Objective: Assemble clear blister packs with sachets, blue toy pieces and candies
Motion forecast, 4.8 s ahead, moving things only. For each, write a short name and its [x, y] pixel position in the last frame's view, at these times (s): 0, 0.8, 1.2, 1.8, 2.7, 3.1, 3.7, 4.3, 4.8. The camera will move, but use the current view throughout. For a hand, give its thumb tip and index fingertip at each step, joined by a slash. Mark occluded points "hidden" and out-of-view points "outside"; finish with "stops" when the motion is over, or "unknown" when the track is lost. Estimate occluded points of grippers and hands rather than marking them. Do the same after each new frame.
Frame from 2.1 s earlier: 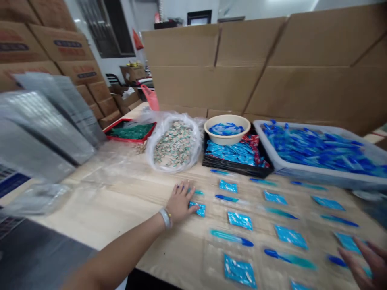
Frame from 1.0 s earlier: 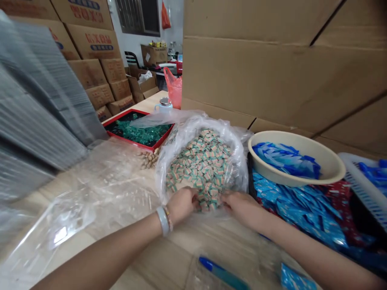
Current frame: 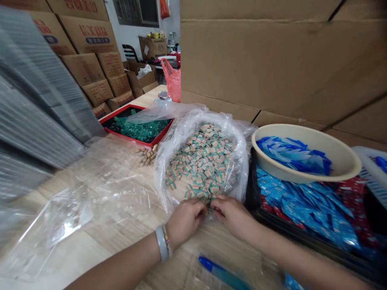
left hand: [202, 214]/[208, 214] [203, 209]/[205, 208] [203, 215]/[207, 212] [192, 205]/[201, 202] [201, 203]/[204, 206] [196, 207]/[202, 205] [197, 215]/[205, 212] [193, 205]/[202, 204] [199, 209]/[204, 209]
right hand: [217, 211]/[212, 215] [216, 210]/[210, 213] [212, 207]/[206, 212] [212, 195]/[210, 201] [206, 197]/[201, 200] [211, 203]/[208, 208] [214, 215]/[206, 213] [216, 217]/[208, 216] [214, 216]/[205, 216]

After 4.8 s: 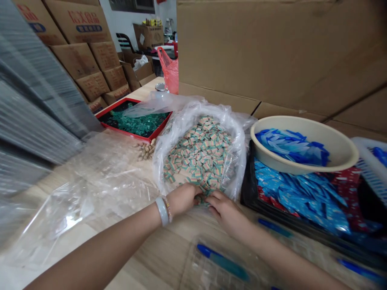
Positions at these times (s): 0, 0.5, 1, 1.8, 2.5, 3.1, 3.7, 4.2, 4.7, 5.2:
small beige and green sachet: [207, 196] [206, 198] [267, 255] [271, 254] [263, 250] [265, 254] [268, 253] [267, 252] [261, 249] [261, 250]
small beige and green sachet: [200, 197] [199, 197] outside outside outside outside hidden hidden hidden hidden
left hand: [198, 201]/[202, 201] [197, 198]/[201, 199] outside outside [268, 288]/[270, 270] [273, 280]/[276, 265] [272, 275]/[275, 264] [266, 270]/[275, 259] [268, 257]/[269, 261] [264, 251]/[269, 247]
right hand: [212, 207]/[203, 207] [211, 206]/[205, 206] [276, 282]/[272, 270] [292, 274]/[279, 266] [278, 265]/[267, 250] [283, 266]/[271, 262] [285, 267]/[277, 268] [291, 279]/[270, 264] [275, 260]/[270, 263] [277, 261]/[275, 268]

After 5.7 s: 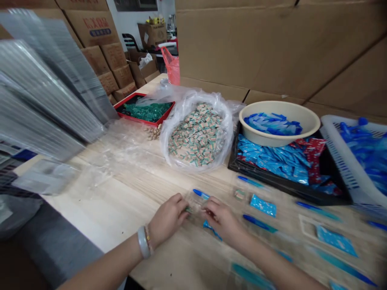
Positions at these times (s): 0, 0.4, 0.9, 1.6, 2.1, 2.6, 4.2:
left hand: [186, 214]/[190, 213] [186, 214]/[190, 217] [183, 216]/[187, 217] [179, 157]/[181, 158] [178, 156]/[181, 154] [174, 154]/[176, 154] unknown
right hand: [206, 210]/[203, 213] [195, 217]/[191, 217] [195, 218]/[191, 221] [196, 169]/[195, 173] [192, 160]/[190, 160] [181, 157]/[182, 155] [187, 158]/[184, 158]

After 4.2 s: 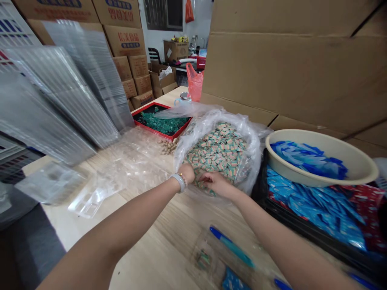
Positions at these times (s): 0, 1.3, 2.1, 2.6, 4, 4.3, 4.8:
small beige and green sachet: hidden hidden [198, 180] [201, 183] outside outside outside
small beige and green sachet: hidden hidden [203, 182] [207, 184] outside outside outside
right hand: [204, 184]/[199, 182] [208, 192]/[205, 188] [205, 180]/[202, 180] [207, 185]/[205, 182] outside outside outside

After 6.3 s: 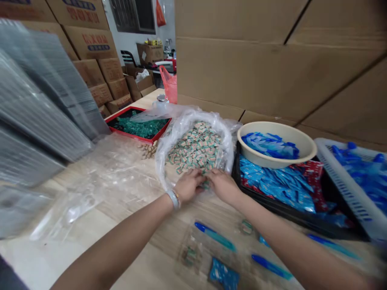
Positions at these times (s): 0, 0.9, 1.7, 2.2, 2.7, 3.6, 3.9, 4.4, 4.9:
small beige and green sachet: hidden hidden hidden hidden hidden [204, 170] [202, 168] [205, 170] [207, 177]
left hand: [203, 189]/[208, 180] [207, 189]/[213, 182] [192, 175]/[189, 174] [192, 172]/[194, 171] [196, 171]/[199, 171] [201, 168]/[198, 169] [202, 167]/[202, 168] [197, 166]/[200, 169] [195, 169]/[196, 172]
right hand: [212, 180]/[209, 180] [221, 184]/[215, 183] [204, 181]/[201, 180] [207, 181]/[202, 182] [204, 175]/[203, 173] [207, 166]/[209, 166] [202, 167]/[205, 166] [204, 169]/[204, 168] [206, 178]/[202, 179]

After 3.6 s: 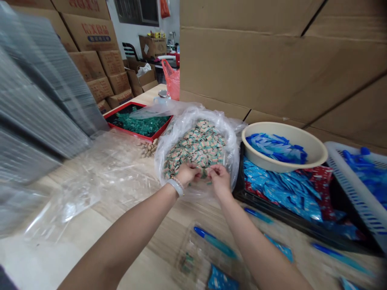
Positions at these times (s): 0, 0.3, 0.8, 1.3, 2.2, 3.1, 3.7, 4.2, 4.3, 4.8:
small beige and green sachet: [206, 172] [204, 170] [206, 172] [208, 179] [204, 179] [208, 188] hidden hidden hidden hidden
left hand: [202, 170]/[199, 171] [203, 169]/[203, 170] [199, 168]/[201, 171] [196, 170]/[196, 174] [199, 181]/[204, 179] [194, 181]/[195, 180] [198, 181]/[198, 183] [198, 172]/[198, 172] [196, 169]/[196, 168] [200, 176]/[199, 174]
right hand: [209, 168]/[211, 168] [204, 168]/[207, 168] [206, 171]/[206, 169] [207, 181]/[203, 181] [202, 182]/[202, 178] [213, 190]/[206, 188] stops

